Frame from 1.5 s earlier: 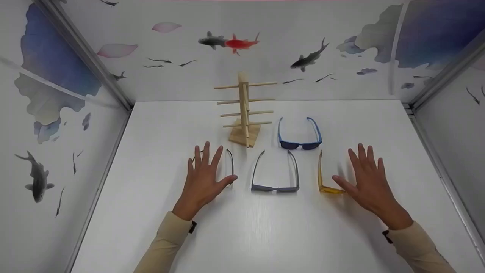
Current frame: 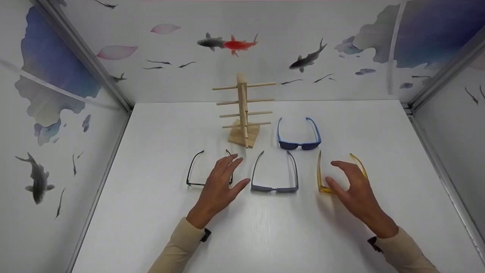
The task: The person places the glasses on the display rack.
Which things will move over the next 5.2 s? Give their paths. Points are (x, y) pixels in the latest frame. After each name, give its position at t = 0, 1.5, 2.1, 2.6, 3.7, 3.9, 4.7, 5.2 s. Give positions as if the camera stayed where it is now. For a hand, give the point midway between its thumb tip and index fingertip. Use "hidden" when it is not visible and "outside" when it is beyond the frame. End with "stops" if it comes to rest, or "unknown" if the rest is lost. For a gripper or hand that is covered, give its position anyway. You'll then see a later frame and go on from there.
left hand: (250, 170) (267, 187) (265, 185) (264, 184) (260, 178) stops
right hand: (331, 172) (307, 185) (302, 188) (300, 188) (298, 184) stops

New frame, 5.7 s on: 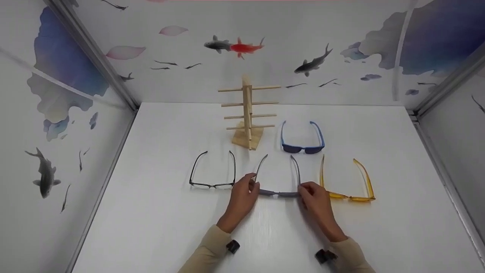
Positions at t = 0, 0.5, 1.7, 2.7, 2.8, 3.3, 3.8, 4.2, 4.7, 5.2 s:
gray sunglasses: (277, 193) (276, 193) (278, 196) (271, 190) (271, 189) (267, 186) (262, 182) (260, 180) (258, 175) (258, 172)
left hand: (262, 179) (261, 178) (260, 180) (253, 175) (252, 174) (248, 171) (243, 169) (242, 166) (240, 162) (240, 159)
right hand: (301, 188) (302, 188) (305, 188) (297, 181) (297, 180) (292, 176) (288, 172) (285, 169) (284, 167) (283, 163)

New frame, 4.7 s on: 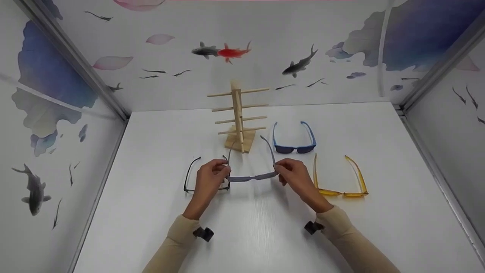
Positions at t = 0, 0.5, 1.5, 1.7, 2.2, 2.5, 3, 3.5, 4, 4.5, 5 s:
gray sunglasses: (252, 177) (252, 174) (250, 168) (249, 167) (248, 165) (247, 162) (246, 159) (245, 155) (244, 153) (244, 151) (243, 150)
left hand: (234, 166) (233, 163) (231, 157) (231, 157) (230, 154) (229, 152) (229, 149) (227, 146) (227, 144) stops
right hand: (277, 168) (276, 164) (274, 158) (273, 158) (272, 156) (271, 154) (270, 151) (269, 147) (267, 146) stops

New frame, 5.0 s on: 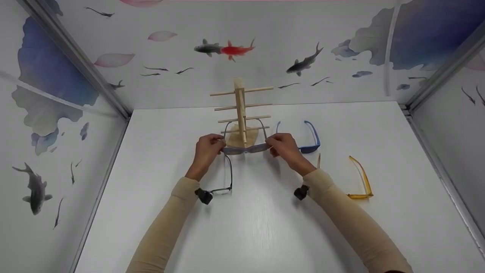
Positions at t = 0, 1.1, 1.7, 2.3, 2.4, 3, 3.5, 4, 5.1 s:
left hand: (229, 141) (229, 141) (223, 142) (219, 150) (218, 151) (213, 158) (209, 164) (204, 167) (186, 172)
right hand: (269, 142) (269, 141) (271, 146) (272, 155) (272, 156) (272, 161) (270, 164) (267, 166) (256, 175)

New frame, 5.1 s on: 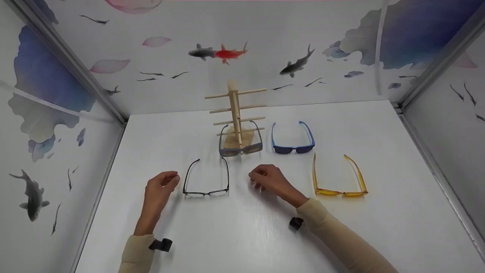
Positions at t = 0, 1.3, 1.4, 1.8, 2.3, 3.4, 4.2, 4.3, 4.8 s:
left hand: (183, 175) (185, 183) (186, 183) (188, 182) (193, 181) (192, 183) (187, 185) (186, 185) (182, 184)
right hand: (253, 176) (243, 185) (242, 185) (238, 186) (233, 185) (232, 187) (229, 188) (228, 187) (225, 185)

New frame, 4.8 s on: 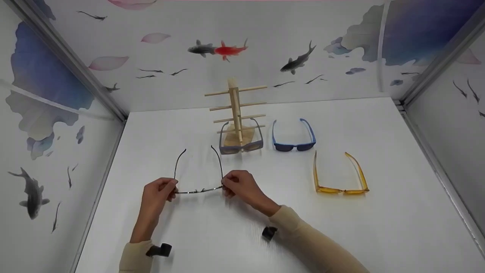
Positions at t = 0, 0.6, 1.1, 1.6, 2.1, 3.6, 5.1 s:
thin black-framed glasses: (199, 191) (204, 190) (210, 187) (215, 183) (223, 179) (233, 172) (237, 161)
left hand: (182, 182) (185, 181) (192, 178) (197, 173) (204, 171) (215, 163) (218, 151)
right hand: (225, 183) (230, 180) (236, 177) (243, 173) (250, 170) (261, 163) (264, 153)

